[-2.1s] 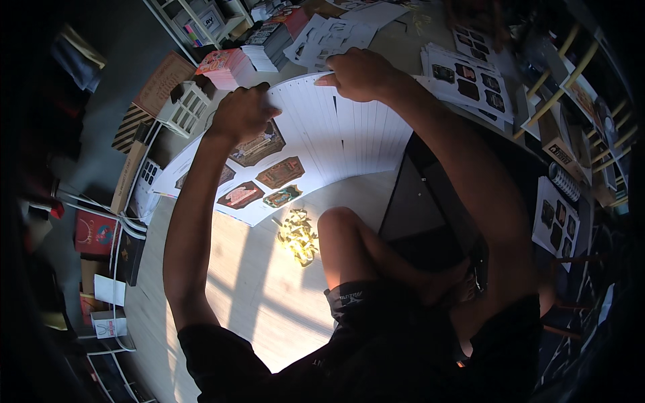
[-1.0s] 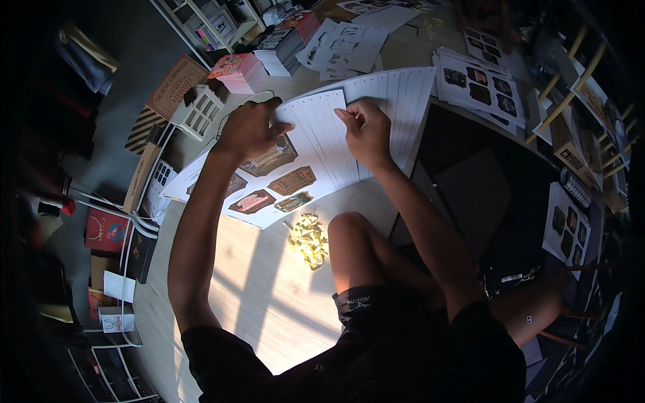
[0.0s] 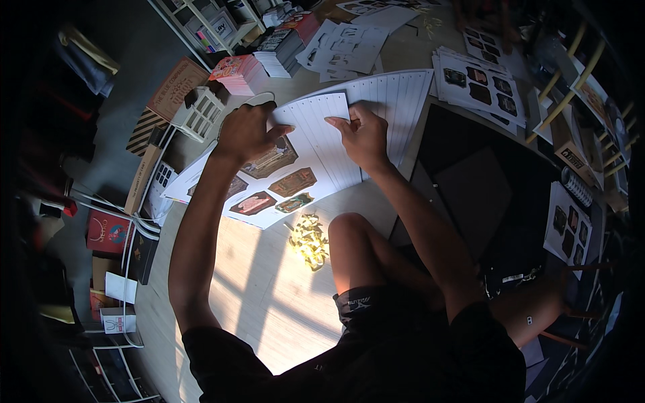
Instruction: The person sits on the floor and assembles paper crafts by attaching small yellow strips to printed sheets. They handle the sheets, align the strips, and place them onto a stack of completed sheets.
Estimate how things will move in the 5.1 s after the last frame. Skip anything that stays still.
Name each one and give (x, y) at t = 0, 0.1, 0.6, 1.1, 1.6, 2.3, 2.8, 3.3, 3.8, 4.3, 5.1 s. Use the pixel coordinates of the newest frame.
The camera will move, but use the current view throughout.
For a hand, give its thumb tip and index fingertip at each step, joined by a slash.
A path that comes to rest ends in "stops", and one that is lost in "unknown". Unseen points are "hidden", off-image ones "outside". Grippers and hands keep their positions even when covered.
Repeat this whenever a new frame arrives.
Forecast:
fanned stack of white printed sheets: (307, 148) (307, 148) (308, 147) (307, 147) (309, 146) (311, 144) (308, 150) (305, 152) (309, 151) (384, 136) (553, 170)
left hand: (289, 130)/(272, 108) (290, 131)/(272, 109) (291, 131)/(274, 107) (291, 131)/(275, 106) (290, 130)/(275, 106) (293, 129)/(272, 112) (284, 131)/(270, 118) (278, 134)/(266, 121) (282, 136)/(268, 125) (365, 96)/(365, 58) (456, 192)/(466, 189)
right hand: (330, 121)/(346, 123) (331, 122)/(348, 125) (336, 120)/(352, 124) (341, 113)/(357, 109) (343, 113)/(356, 110) (391, 95)/(408, 86) (286, 131)/(288, 115) (282, 135)/(286, 115) (281, 135)/(282, 117) (371, 84)/(375, 54) (606, 98)/(607, 100)

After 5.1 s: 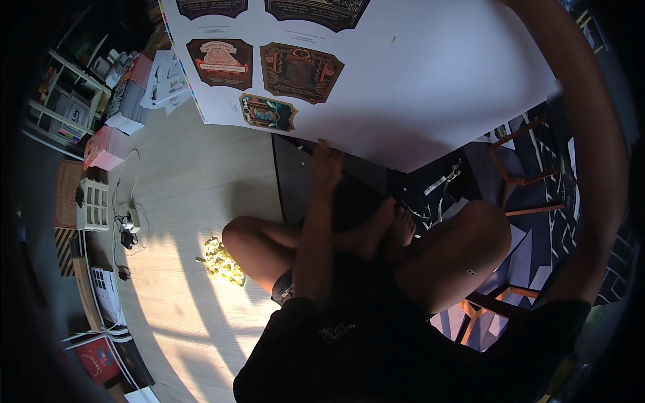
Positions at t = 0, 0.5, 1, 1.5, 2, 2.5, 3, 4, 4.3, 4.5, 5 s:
fanned stack of white printed sheets: (373, 60) (367, 105) (348, 136) (345, 141) stops
left hand: (317, 143)/(328, 134) (285, 129)/(287, 139) (286, 144)/(283, 153) (273, 143)/(268, 147) (302, 199)/(299, 188) (339, 217)/(317, 204) (340, 214)/(316, 203) (336, 209)/(313, 197) (338, 206)/(316, 193) (335, 206)/(312, 196) (338, 205)/(316, 192)
right hand: outside (455, 56)/(453, 50) (403, 123)/(405, 129) (410, 127)/(413, 132) (406, 175)/(407, 167) (400, 203)/(403, 191) (400, 206)/(403, 191) (398, 198)/(403, 183) stops

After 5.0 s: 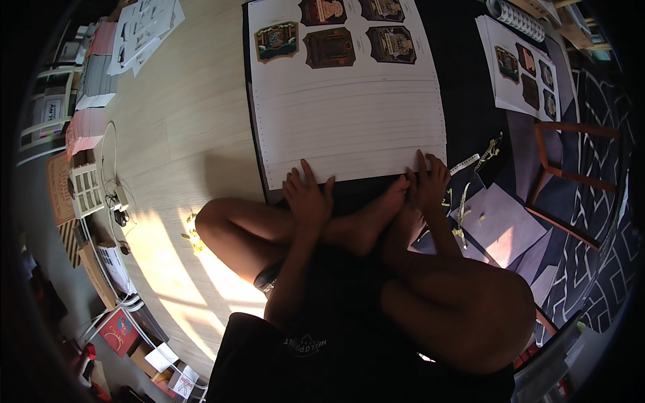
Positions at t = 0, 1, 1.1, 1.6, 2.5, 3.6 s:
left hand: (331, 178)/(302, 161) (332, 177)/(301, 161) (333, 176)/(301, 161) (322, 173)/(295, 158) (313, 156)/(288, 145) (313, 148)/(291, 133)
right hand: (407, 169)/(417, 150) (410, 169)/(420, 149) (410, 168)/(421, 149) (416, 162)/(425, 144) (408, 145)/(420, 127) (405, 139)/(417, 121)

